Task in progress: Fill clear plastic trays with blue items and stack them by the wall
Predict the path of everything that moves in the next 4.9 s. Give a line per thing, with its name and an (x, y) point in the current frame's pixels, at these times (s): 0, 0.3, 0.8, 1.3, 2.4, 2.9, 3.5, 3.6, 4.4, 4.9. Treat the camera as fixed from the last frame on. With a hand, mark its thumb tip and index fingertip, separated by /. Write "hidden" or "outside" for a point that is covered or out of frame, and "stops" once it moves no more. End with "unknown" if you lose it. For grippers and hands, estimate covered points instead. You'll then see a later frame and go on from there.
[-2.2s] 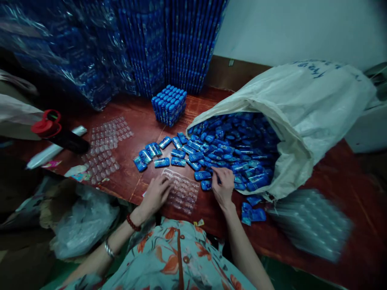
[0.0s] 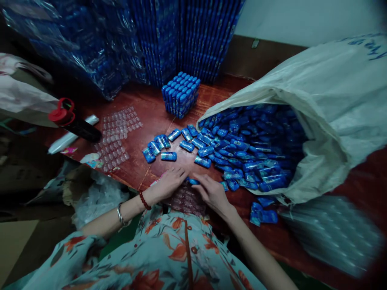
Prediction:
small blue packet: (184, 176) (167, 172) stops
small blue packet: (193, 182) (178, 173) stops
small blue packet: (169, 156) (170, 155) (162, 166) (178, 182) (168, 177) stops
small blue packet: (203, 162) (199, 161) (206, 193) (191, 185) (178, 178) stops
small blue packet: hidden hidden (148, 155) (148, 155) (146, 158) (170, 185) (170, 184) (167, 182) stops
small blue packet: hidden hidden hidden hidden (204, 177) (184, 187) (179, 187) (177, 183) stops
small blue packet: hidden hidden hidden hidden (154, 149) (154, 149) (154, 149) (153, 148) (153, 166) (172, 194)
small blue packet: hidden hidden hidden hidden (186, 146) (186, 146) (186, 146) (186, 146) (187, 192) (184, 192)
left hand: (183, 181)/(189, 173) (176, 157)/(175, 149) (164, 170)/(164, 167) (176, 188)/(183, 183) (151, 164)/(151, 155) (164, 192)/(173, 183) (168, 184)/(174, 177) (157, 157)/(155, 149) (156, 168)/(156, 166) (169, 197)/(175, 191)
right hand: (197, 181)/(193, 174) (206, 166)/(203, 158) (213, 198)/(211, 190) (193, 190)/(186, 185) (210, 177)/(210, 168) (193, 191)/(184, 186) (189, 183)/(185, 172) (191, 160)/(190, 150) (197, 198)/(186, 188) (190, 196)/(181, 191)

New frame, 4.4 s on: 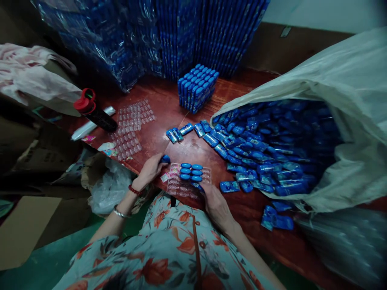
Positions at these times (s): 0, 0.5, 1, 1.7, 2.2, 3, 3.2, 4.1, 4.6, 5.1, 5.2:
small blue packet: (165, 159) (183, 186) (181, 181) (176, 176) stops
small blue packet: (198, 187) (196, 186) (192, 180) (188, 176) stops
small blue packet: hidden hidden (170, 136) (171, 134) (165, 179) (181, 183) (180, 180) (184, 171) stops
small blue packet: hidden hidden (185, 129) (183, 130) (212, 162) (192, 185) stops
small blue packet: hidden hidden hidden hidden (174, 137) (174, 137) (174, 137) (151, 168) (173, 187) stops
small blue packet: hidden hidden hidden hidden (199, 149) (199, 149) (199, 149) (207, 190) (188, 188) stops
left hand: (167, 161)/(167, 160) (179, 190)/(185, 185) (175, 186)/(183, 182) (176, 140)/(171, 129) (161, 179)/(163, 177) (180, 189)/(184, 188) (178, 186)/(185, 183) (149, 166)/(150, 163) (169, 192)/(178, 185) (173, 193)/(182, 187) (174, 192)/(181, 183)
right hand: (207, 194)/(196, 183) (200, 192)/(190, 186) (192, 189)/(187, 177) (190, 127)/(185, 123) (214, 167)/(209, 157) (195, 191)/(188, 187) (195, 187)/(186, 181) (210, 189)/(210, 182) (190, 192)/(185, 190) (201, 190)/(198, 176) (198, 189)/(197, 175)

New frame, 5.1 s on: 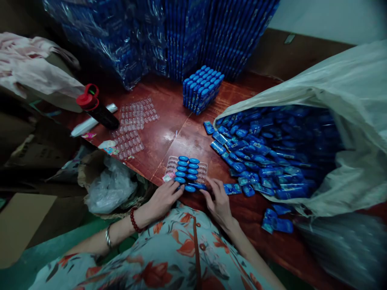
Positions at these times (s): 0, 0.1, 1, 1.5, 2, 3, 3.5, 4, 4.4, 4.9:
clear plastic tray: (186, 173) (186, 173) (188, 168) (195, 171) stops
small blue packet: (197, 185) (196, 185) (198, 179) (199, 176) stops
small blue packet: (177, 187) (177, 186) (183, 178) (187, 178) stops
small blue packet: (190, 188) (189, 189) (195, 184) (198, 182) stops
small blue packet: hidden hidden (209, 125) (210, 126) (189, 125) (182, 149) (183, 149) stops
small blue packet: hidden hidden hidden (216, 145) (221, 165) (216, 160) (213, 157) (212, 158) (211, 161) (215, 159)
left hand: (177, 194)/(185, 189) (177, 193)/(185, 185) (184, 178)/(184, 163) (204, 135)/(207, 130) (191, 128)/(190, 128) (179, 151)/(187, 150) (178, 152)/(186, 150) (178, 155)/(185, 153) (180, 152)/(186, 153) (181, 152)/(186, 152)
right hand: (204, 192)/(203, 178) (201, 191)/(200, 177) (190, 186)/(187, 183) (219, 148)/(216, 143) (224, 167)/(220, 161) (214, 158)/(207, 156) (221, 160)/(213, 151) (212, 160)/(208, 156) (212, 163)/(210, 158) (213, 159)/(215, 157)

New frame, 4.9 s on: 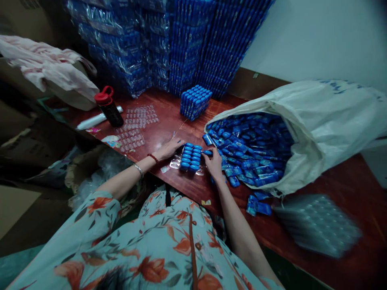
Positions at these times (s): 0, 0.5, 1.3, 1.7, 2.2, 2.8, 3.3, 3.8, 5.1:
left hand: (178, 147)/(183, 147) (177, 147)/(183, 146) (199, 152)/(204, 144) (199, 152)/(205, 144) (199, 153)/(204, 144) (200, 153)/(204, 145) stops

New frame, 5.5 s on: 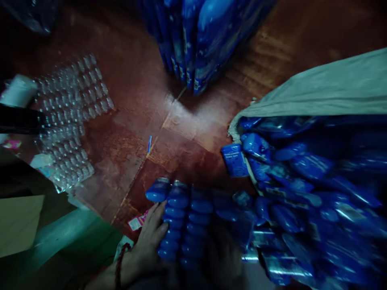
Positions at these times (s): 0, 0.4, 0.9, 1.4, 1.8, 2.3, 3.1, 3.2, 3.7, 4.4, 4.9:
clear plastic tray: (186, 230) (186, 230) (186, 230) (186, 230) (186, 230) (186, 230) (186, 230) (186, 230) (186, 230) (186, 230) (175, 216)
small blue packet: (180, 188) (180, 188) (180, 188) (180, 188) (180, 188) (180, 188) (180, 188) (180, 188) (180, 188) (180, 188) (172, 191)
small blue packet: (201, 196) (201, 196) (201, 196) (201, 196) (201, 196) (201, 196) (201, 196) (201, 196) (201, 196) (201, 196) (194, 201)
small blue packet: (177, 201) (177, 201) (177, 201) (177, 201) (177, 201) (177, 201) (177, 201) (177, 201) (177, 201) (177, 201) (168, 204)
small blue packet: (201, 207) (201, 207) (201, 207) (201, 207) (201, 207) (201, 207) (201, 207) (201, 207) (201, 207) (201, 207) (189, 212)
small blue packet: (175, 213) (175, 213) (175, 213) (175, 213) (175, 213) (175, 213) (175, 213) (175, 213) (175, 213) (175, 213) (163, 215)
small blue packet: (198, 219) (198, 219) (198, 219) (198, 219) (198, 219) (198, 219) (198, 219) (198, 219) (198, 219) (198, 219) (185, 224)
small blue packet: (173, 225) (173, 225) (173, 225) (173, 225) (173, 225) (173, 225) (173, 225) (173, 225) (173, 225) (173, 225) (160, 220)
small blue packet: (196, 231) (196, 231) (196, 231) (196, 231) (196, 231) (196, 231) (196, 231) (196, 231) (196, 231) (196, 231) (181, 226)
small blue packet: hidden (156, 261) (156, 261) (156, 261) (156, 261) (156, 261) (156, 261) (156, 261) (156, 261) (156, 261) (149, 249)
small blue packet: hidden (180, 267) (180, 267) (180, 267) (180, 267) (180, 267) (180, 267) (180, 267) (180, 267) (180, 267) (172, 258)
small blue packet: hidden (153, 275) (153, 275) (153, 275) (153, 275) (153, 275) (153, 275) (153, 275) (153, 275) (153, 275) (142, 265)
small blue packet: hidden (177, 285) (177, 285) (177, 285) (177, 285) (177, 285) (177, 285) (177, 285) (177, 285) (177, 285) (165, 275)
small blue packet: (158, 190) (158, 190) (158, 190) (158, 190) (158, 190) (158, 190) (158, 190) (158, 190) (158, 190) (158, 190) (150, 184)
small blue packet: (218, 198) (218, 198) (218, 198) (218, 198) (218, 198) (218, 198) (218, 198) (218, 198) (218, 198) (218, 198) (217, 208)
small blue packet: (235, 160) (235, 160) (231, 161) (78, 234) (140, 220) (138, 218) (125, 251) (125, 251) (125, 251) (125, 251) (136, 211)
small blue packet: hidden (235, 220) (235, 220) (255, 251) (218, 215) (212, 215) (213, 214) (213, 214) (213, 214) (213, 214) (212, 228)
small blue packet: hidden (234, 249) (234, 249) (234, 249) (234, 249) (234, 249) outside outside (136, 220) (133, 234) (133, 219)
small blue packet: hidden hidden hidden hidden hidden hidden (238, 204) (235, 209) (240, 246) (204, 242) (204, 271)
right hand: (208, 241)/(197, 228) (273, 265)/(270, 249) (251, 261)/(251, 237) (262, 279)/(266, 247) (223, 240)/(205, 218) (223, 246)/(211, 223) (240, 218)/(250, 200) (238, 222)/(242, 203) (246, 267)/(255, 250) (218, 248)/(211, 222) (246, 210)/(283, 195)

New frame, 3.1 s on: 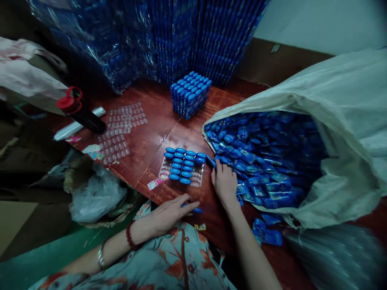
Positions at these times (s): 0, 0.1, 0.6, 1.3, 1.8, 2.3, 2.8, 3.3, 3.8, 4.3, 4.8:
clear plastic tray: (181, 170) (181, 170) (181, 170) (181, 170) (181, 168) (191, 184) (188, 182) stops
small blue packet: (180, 151) (180, 151) (180, 151) (180, 151) (181, 150) (190, 165) stops
small blue packet: (190, 153) (190, 153) (190, 153) (190, 153) (191, 154) (200, 168) (198, 166) stops
small blue packet: (179, 155) (179, 155) (179, 155) (179, 155) (179, 154) (188, 170) (185, 169) stops
small blue packet: (189, 158) (189, 158) (189, 158) (189, 158) (189, 159) (199, 174) (196, 171) stops
small blue packet: (178, 160) (178, 160) (178, 160) (178, 160) (177, 159) (187, 176) stops
small blue packet: (188, 163) (188, 163) (188, 163) (188, 163) (187, 163) (198, 179) (195, 177) stops
small blue packet: (177, 166) (177, 166) (177, 166) (177, 166) (174, 164) (184, 181) stops
small blue packet: (187, 168) (187, 168) (187, 168) (187, 168) (185, 168) (196, 185) (194, 183) stops
small blue packet: (175, 172) (175, 172) (175, 172) (175, 172) (172, 169) (182, 187) stops
small blue packet: (186, 175) (186, 175) (186, 175) (186, 175) (182, 174) (194, 192) stops
small blue packet: (174, 177) (174, 177) (174, 177) (174, 177) (169, 174) (180, 193) stops
small blue packet: (185, 181) (185, 181) (185, 181) (185, 181) (180, 180) (192, 199) (191, 196) stops
small blue packet: (171, 150) (171, 150) (171, 150) (171, 150) (171, 146) (179, 162) (175, 162) stops
small blue packet: (201, 155) (201, 155) (201, 155) (201, 155) (201, 157) (211, 172) (208, 168) stops
small blue packet: (169, 155) (169, 155) (169, 155) (169, 155) (168, 150) (176, 166) stops
small blue packet: (200, 160) (200, 160) (200, 160) (200, 160) (199, 163) (210, 178) (208, 174) stops
small blue packet: (193, 209) (174, 195) (164, 160) (167, 157) (166, 155) (174, 172) stops
small blue packet: (211, 162) (210, 166) (214, 176) (196, 168) (197, 168) (209, 184) (207, 180) stops
small blue packet: hidden hidden hidden hidden hidden (181, 143) (172, 149) (161, 147) (159, 182) (171, 180) (170, 176)
small blue packet: hidden hidden hidden hidden hidden hidden (191, 144) (203, 143) (213, 189) (209, 187) (206, 186)
left hand: (181, 210)/(198, 202) (167, 198)/(174, 186) (161, 164)/(169, 159) (161, 162)/(169, 153) (173, 153)/(172, 142) (181, 170)/(178, 157) (173, 152)/(176, 147) (165, 155)/(168, 151) (153, 185)/(155, 176) (166, 187)/(178, 180) (167, 183)/(178, 179)
right hand: (213, 170)/(217, 161) (213, 172)/(214, 165) (216, 180)/(220, 175) (203, 174)/(199, 164) (214, 160)/(223, 147) (189, 141)/(186, 134) (190, 143)/(187, 140) (201, 146)/(203, 144) (219, 191)/(216, 182) (216, 192)/(206, 189) (211, 190)/(204, 185)

